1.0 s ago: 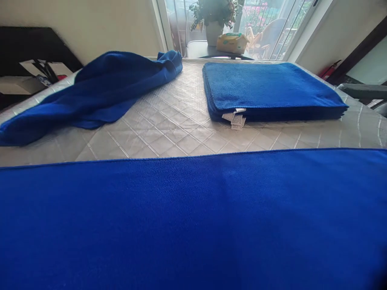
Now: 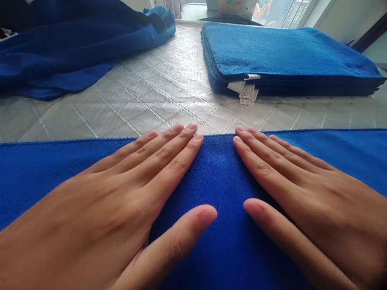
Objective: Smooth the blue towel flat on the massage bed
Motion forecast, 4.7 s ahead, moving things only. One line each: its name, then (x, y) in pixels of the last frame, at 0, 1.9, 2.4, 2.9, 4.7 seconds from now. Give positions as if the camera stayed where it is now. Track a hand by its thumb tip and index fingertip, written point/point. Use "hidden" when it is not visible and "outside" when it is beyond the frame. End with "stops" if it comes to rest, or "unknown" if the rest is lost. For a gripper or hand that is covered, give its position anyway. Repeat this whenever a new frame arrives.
flat blue towel: (227, 242) hidden hidden (215, 212) (221, 195)

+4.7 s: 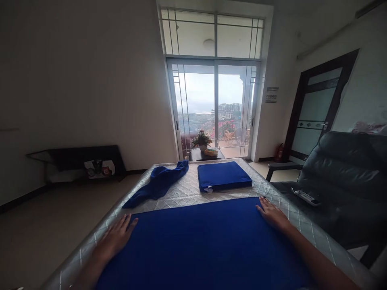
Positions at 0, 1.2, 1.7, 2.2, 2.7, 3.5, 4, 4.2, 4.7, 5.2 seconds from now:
flat blue towel: (207, 239) (204, 246) (207, 247) (203, 246) (203, 245) (206, 245) (205, 243) (207, 242) (204, 245) (205, 246)
left hand: (133, 224)/(131, 216) (135, 221)/(128, 214) (150, 219)/(151, 213) (206, 232)/(203, 219) (170, 240)/(166, 226) (127, 248)/(119, 238) (128, 247)/(120, 238) (127, 248)/(117, 239) (193, 262)/(190, 238) (199, 279)/(194, 250)
right hand: (257, 207)/(260, 198) (258, 205)/(258, 197) (244, 208)/(240, 200) (203, 236)/(202, 219) (245, 224)/(247, 212) (268, 221)/(270, 210) (269, 221)/(270, 210) (269, 221)/(270, 210) (225, 254)/(221, 234) (219, 273)/(221, 245)

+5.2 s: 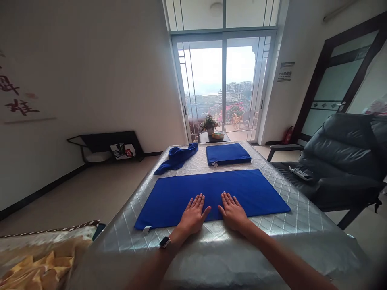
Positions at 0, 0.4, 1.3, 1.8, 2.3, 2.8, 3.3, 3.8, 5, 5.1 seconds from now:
left hand: (208, 208)/(205, 197) (157, 219)/(157, 206) (158, 216)/(154, 205) (158, 218)/(156, 207) (156, 219)/(157, 209) (147, 215)/(147, 208) (203, 196)/(205, 200) (213, 181)/(213, 177) (214, 191)/(210, 186) (211, 195)/(206, 188)
right hand: (220, 207)/(222, 195) (270, 205)/(274, 195) (271, 205)/(273, 196) (272, 207)/(270, 200) (273, 207)/(270, 198) (271, 203)/(269, 195) (230, 192)/(224, 191) unknown

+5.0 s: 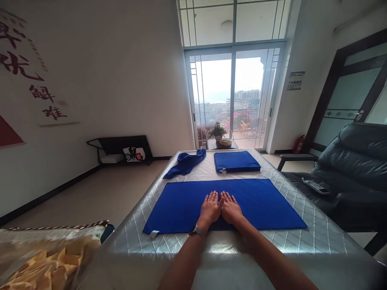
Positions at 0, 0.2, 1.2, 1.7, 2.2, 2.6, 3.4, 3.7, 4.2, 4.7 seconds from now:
left hand: (223, 200)/(219, 194) (219, 203)/(214, 196) (160, 213)/(158, 204) (162, 211)/(158, 203) (192, 200)/(191, 191) (222, 198)/(218, 191) (221, 198)/(216, 191) (217, 199)/(212, 191) (214, 196)/(208, 190) (212, 197)/(206, 190)
right hand: (221, 205)/(221, 195) (224, 203)/(227, 194) (279, 206)/(279, 197) (280, 204)/(279, 196) (246, 197)/(243, 189) (219, 199)/(219, 190) (219, 198)/(220, 190) (221, 197)/(224, 189) (225, 196)/(227, 189) (238, 198)/(240, 190)

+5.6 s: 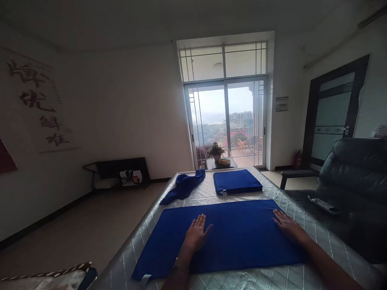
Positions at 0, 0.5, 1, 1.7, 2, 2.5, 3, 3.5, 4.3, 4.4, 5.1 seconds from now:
flat blue towel: (221, 232) (222, 236) (222, 235) (222, 237) (224, 237) (224, 235) (222, 235) (221, 240) (220, 240) (221, 240) (224, 238)
left hand: (212, 224)/(205, 216) (212, 226)/(205, 217) (206, 228)/(201, 218) (175, 229)/(170, 221) (166, 228)/(160, 222) (166, 227)/(158, 221) (166, 228)/(158, 221) stops
right hand: (274, 221)/(272, 212) (273, 221)/(273, 211) (272, 221)/(272, 211) (273, 221)/(272, 211) (274, 222)/(273, 212) (275, 220)/(274, 211) (240, 210)/(241, 201) (214, 211)/(217, 204) (242, 208)/(241, 202) (246, 208)/(246, 201) (263, 207)/(261, 200)

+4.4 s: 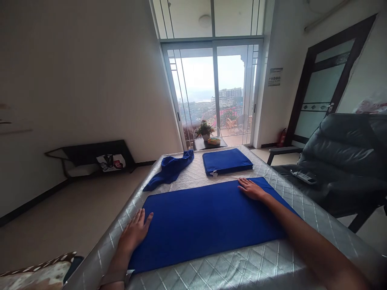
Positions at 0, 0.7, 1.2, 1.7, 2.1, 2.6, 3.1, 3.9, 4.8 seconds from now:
left hand: (150, 216)/(142, 210) (149, 215)/(141, 210) (187, 199)/(182, 191) (214, 193)/(209, 186) (212, 193)/(206, 186) (199, 194)/(193, 188) (189, 195)/(184, 189) (162, 198)/(157, 193) (160, 198)/(154, 194)
right hand: (237, 187)/(237, 180) (253, 184)/(252, 178) (253, 184)/(252, 178) (253, 184)/(252, 178) (253, 184)/(252, 178) (253, 185)/(252, 178) (253, 184)/(252, 178) stops

